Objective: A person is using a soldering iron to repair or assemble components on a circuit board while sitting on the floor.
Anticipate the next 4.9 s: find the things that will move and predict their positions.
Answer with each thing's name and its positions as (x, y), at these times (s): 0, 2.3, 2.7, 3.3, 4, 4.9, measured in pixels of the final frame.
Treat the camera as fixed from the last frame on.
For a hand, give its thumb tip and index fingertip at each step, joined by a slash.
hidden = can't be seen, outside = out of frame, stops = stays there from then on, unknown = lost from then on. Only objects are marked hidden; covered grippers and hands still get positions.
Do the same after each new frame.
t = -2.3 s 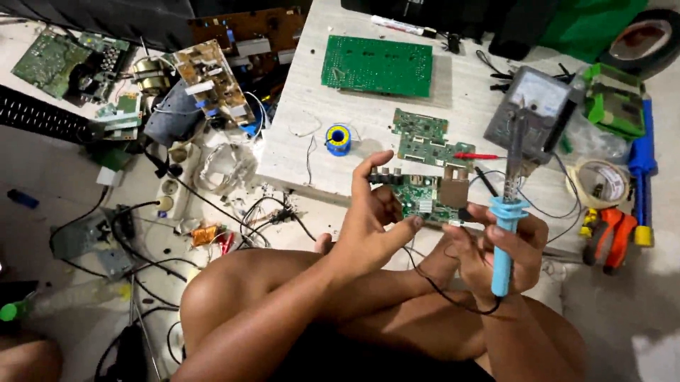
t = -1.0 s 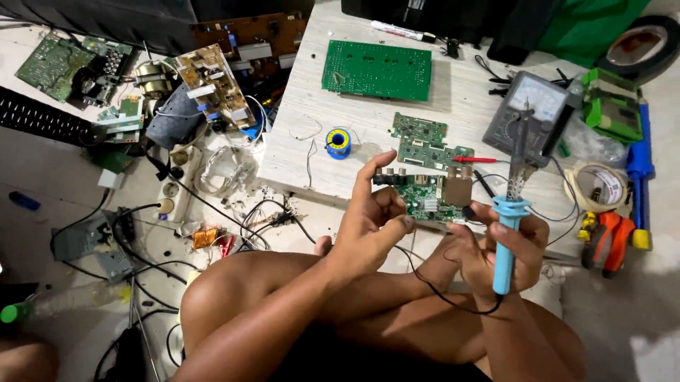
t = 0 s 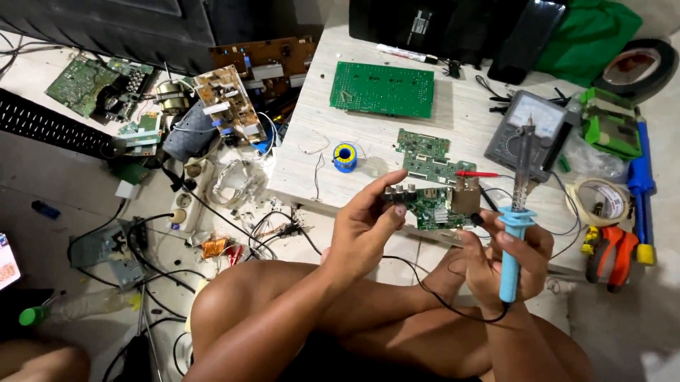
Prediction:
light blue soldering iron: (516, 219) hidden hidden (501, 195) (510, 184) (496, 186)
small green circuit board with ports: (437, 204) (397, 188) (392, 188) (427, 219) (444, 205) (400, 191)
left hand: (400, 211)/(399, 174) (403, 203)/(411, 182) (400, 199)/(405, 177) (405, 225)/(406, 205) (421, 223)/(428, 205) (383, 192)/(380, 187)

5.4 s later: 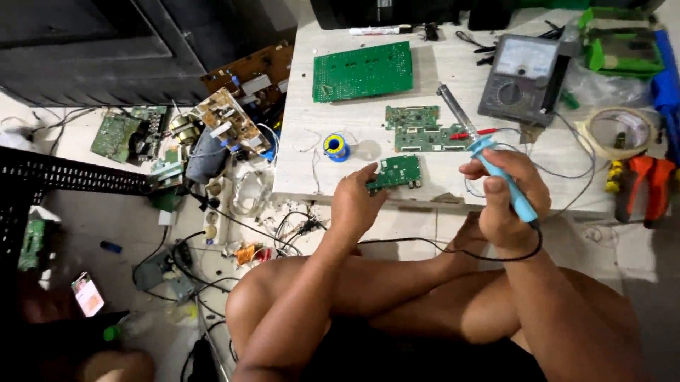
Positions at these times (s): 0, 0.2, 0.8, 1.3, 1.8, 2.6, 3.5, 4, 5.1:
light blue soldering iron: (481, 147) (481, 149) (451, 160) (431, 167) (418, 199) (457, 192) (440, 194) (441, 193) (451, 189)
blue and yellow solder spool: (336, 146) (336, 146) (326, 146) (372, 193) (370, 212) (355, 169) (359, 167) (362, 170) (364, 170)
left hand: (386, 192)/(375, 166) (369, 173)/(361, 161) (333, 146)/(324, 137) (395, 206)/(379, 185) (386, 224)/(374, 197) (366, 173)/(357, 160) (369, 170)/(360, 158) (368, 177)/(362, 159) (370, 179)/(363, 159)

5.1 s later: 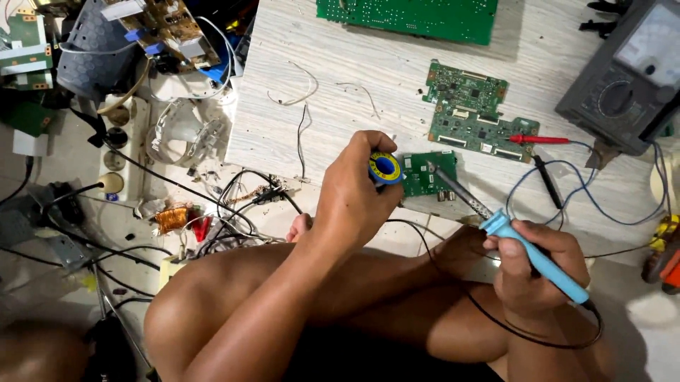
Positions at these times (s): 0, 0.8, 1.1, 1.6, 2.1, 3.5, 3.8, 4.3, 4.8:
light blue soldering iron: (499, 225) (486, 231) (485, 230) (483, 231) stops
right hand: (509, 236)/(518, 224) (496, 242)/(503, 229) (495, 242)/(502, 229) (495, 242)/(503, 230) (496, 244)/(503, 229) (492, 242)/(498, 228) stops

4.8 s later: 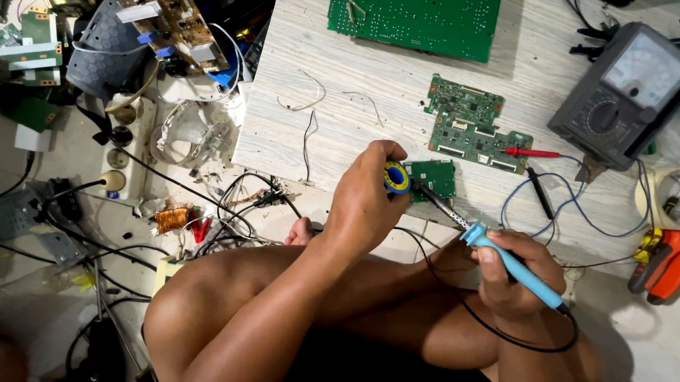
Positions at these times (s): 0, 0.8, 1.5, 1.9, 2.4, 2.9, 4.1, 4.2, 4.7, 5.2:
light blue soldering iron: (476, 235) (474, 236) (478, 236) (474, 236) (504, 243) (502, 323) outside outside outside (596, 356)
small green circuit board with ports: (425, 180) (425, 180) (425, 180) (425, 180) (425, 180) (424, 183) outside outside outside (493, 328)
blue and yellow solder spool: (395, 178) (393, 175) (362, 145) (364, 145) (360, 147) (366, 154) stops
left hand: (400, 195)/(398, 159) (398, 193)/(397, 155) (373, 156)/(366, 126) (377, 158)/(369, 122) (373, 156)/(361, 125) (396, 214)/(390, 187) outside outside outside (458, 318)/(465, 290)
right hand: (488, 247)/(494, 233) (488, 247)/(492, 237) (489, 249)/(493, 236) (487, 249)/(490, 236) (519, 259)/(519, 245) (512, 325)/(510, 308) outside outside outside (475, 370)/(574, 366)

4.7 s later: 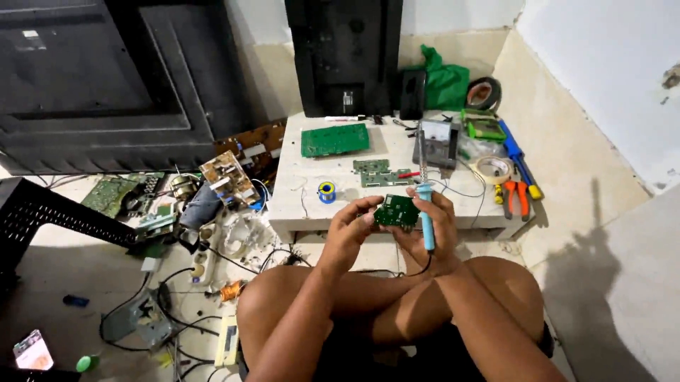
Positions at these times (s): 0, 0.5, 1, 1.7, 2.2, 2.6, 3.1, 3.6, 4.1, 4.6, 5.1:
light blue soldering iron: (424, 189) (407, 189) (417, 193) (406, 208) (407, 213) (400, 214) stops
small green circuit board with ports: (395, 212) (387, 215) (372, 216) (371, 207) (365, 203) stops
left hand: (374, 216)/(379, 201) (372, 217)/(376, 212) (361, 214)/(363, 217) (354, 205)/(357, 205) (348, 202)/(352, 203) stops
right hand: (390, 224)/(417, 200) (379, 224)/(401, 195) (425, 202)/(424, 197) (413, 210)/(415, 206) (412, 216)/(415, 213) (405, 217)/(410, 213) stops

